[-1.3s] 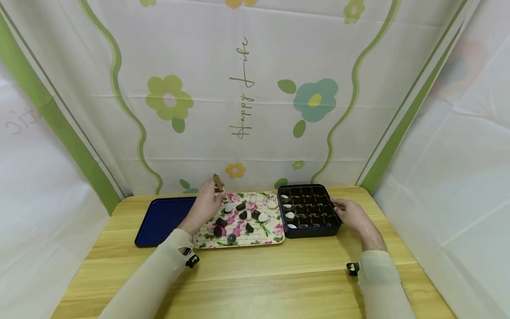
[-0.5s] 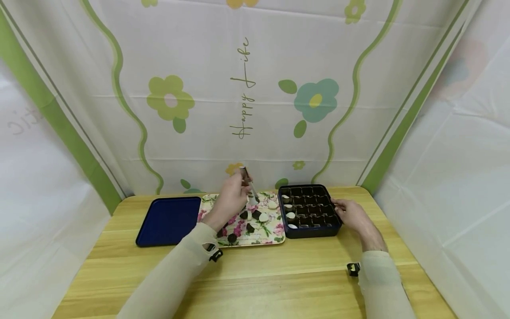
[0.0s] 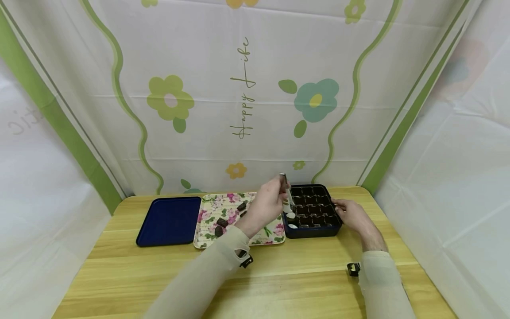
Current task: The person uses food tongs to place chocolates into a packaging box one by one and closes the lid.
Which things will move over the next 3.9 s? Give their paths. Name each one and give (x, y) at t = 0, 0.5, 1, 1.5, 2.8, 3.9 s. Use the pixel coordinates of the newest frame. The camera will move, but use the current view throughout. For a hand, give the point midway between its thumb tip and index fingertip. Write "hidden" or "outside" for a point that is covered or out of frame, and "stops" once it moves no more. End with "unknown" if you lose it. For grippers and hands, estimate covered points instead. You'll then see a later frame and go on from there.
metal food tongs with white tips: (288, 191) (307, 202) (306, 203) (276, 194) (218, 208) (249, 193)
small dark chocolate: (293, 209) (307, 223) hidden hidden hidden hidden
ridged dark chocolate: (222, 222) (222, 222) (222, 222) (222, 222) (223, 223) (257, 209)
left hand: (285, 194) (308, 203) (308, 206) (279, 198) (219, 209) (250, 197)

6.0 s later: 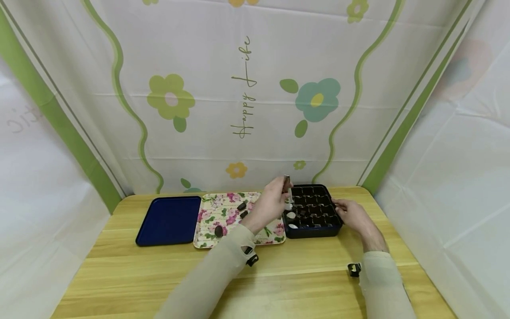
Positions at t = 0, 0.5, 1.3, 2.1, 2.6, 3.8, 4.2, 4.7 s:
metal food tongs with white tips: (288, 192) (256, 193) (240, 199) (232, 197) (236, 197) (283, 179) (295, 182) (297, 182)
dark chocolate piece: (244, 214) (244, 214) (244, 214) (238, 213) (237, 213) (289, 195) (300, 199) (301, 202)
left hand: (290, 192) (259, 196) (240, 200) (232, 199) (237, 199) (284, 180) (296, 181) (299, 183)

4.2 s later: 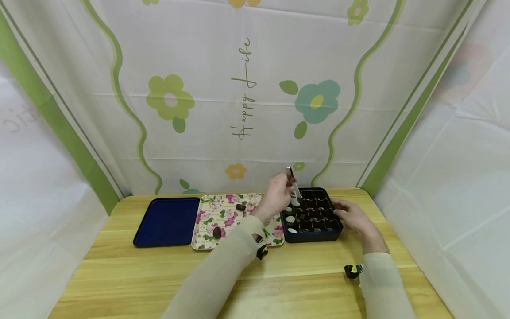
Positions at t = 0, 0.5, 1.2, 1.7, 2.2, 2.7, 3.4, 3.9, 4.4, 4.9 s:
metal food tongs with white tips: (294, 184) (297, 185) (261, 185) (241, 192) (237, 191) (228, 196) (236, 204) (238, 199) (260, 184) (284, 179)
oblong dark chocolate: (241, 207) (241, 207) (241, 207) (241, 207) (242, 210) (239, 220) (239, 221) (243, 214) (266, 198) (289, 192)
left hand: (295, 184) (298, 186) (264, 185) (242, 192) (237, 192) (230, 193) (237, 204) (240, 200) (261, 184) (285, 178)

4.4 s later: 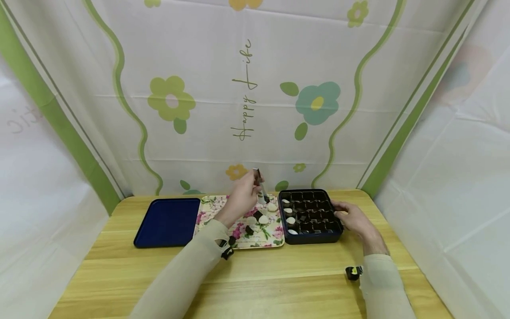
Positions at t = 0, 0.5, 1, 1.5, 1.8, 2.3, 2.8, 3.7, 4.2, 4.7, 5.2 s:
metal food tongs with white tips: (261, 185) (285, 180) (294, 182) (287, 181) (272, 183) (251, 201) (249, 207) (255, 215) (256, 217) (263, 209) (293, 204)
oblong dark chocolate: (266, 199) (290, 193) (298, 199) hidden hidden hidden hidden hidden hidden hidden hidden
white chocolate piece: (255, 227) (255, 227) (255, 227) (255, 227) (255, 227) (255, 227) (255, 227) (255, 230) (255, 232) (264, 225) (294, 220)
left hand: (262, 185) (286, 179) (295, 183) (289, 180) (276, 182) (254, 201) (250, 206) (255, 217) (257, 217) (265, 211) (294, 203)

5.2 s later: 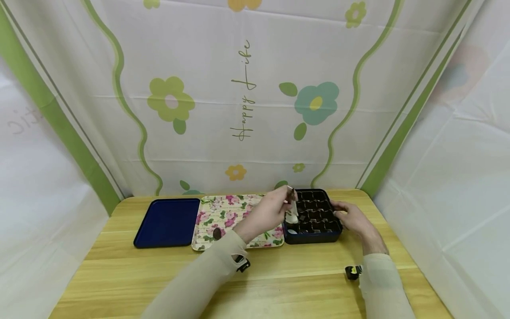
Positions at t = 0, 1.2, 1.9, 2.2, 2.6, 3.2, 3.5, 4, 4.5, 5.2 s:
metal food tongs with white tips: (292, 204) (310, 205) (268, 202) (262, 206) (262, 208) (248, 205) (250, 204) (257, 213) (263, 206) (303, 195)
white chocolate piece: (293, 220) (317, 230) stops
white heart-shaped chocolate: (263, 220) (263, 220) (263, 220) (263, 220) (262, 222) (255, 232) (256, 229) (257, 230) (264, 222) (303, 212)
left hand: (294, 203) (314, 205) (271, 205) (265, 208) (265, 206) (251, 203) (250, 202) (257, 214) (264, 207) (306, 195)

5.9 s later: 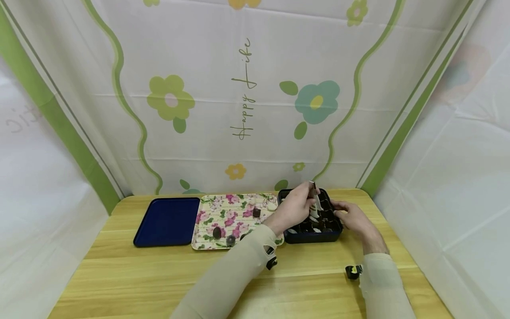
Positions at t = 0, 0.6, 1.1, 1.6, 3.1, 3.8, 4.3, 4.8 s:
metal food tongs with white tips: (315, 198) (280, 186) (253, 186) (249, 188) (237, 196) (244, 201) (265, 188) (296, 188)
small white chocolate: (250, 207) (250, 207) (250, 207) (250, 207) (240, 214) (241, 216) (263, 204) (294, 202)
left hand: (318, 197) (282, 186) (256, 184) (252, 187) (238, 196) (246, 200) (266, 189) (297, 188)

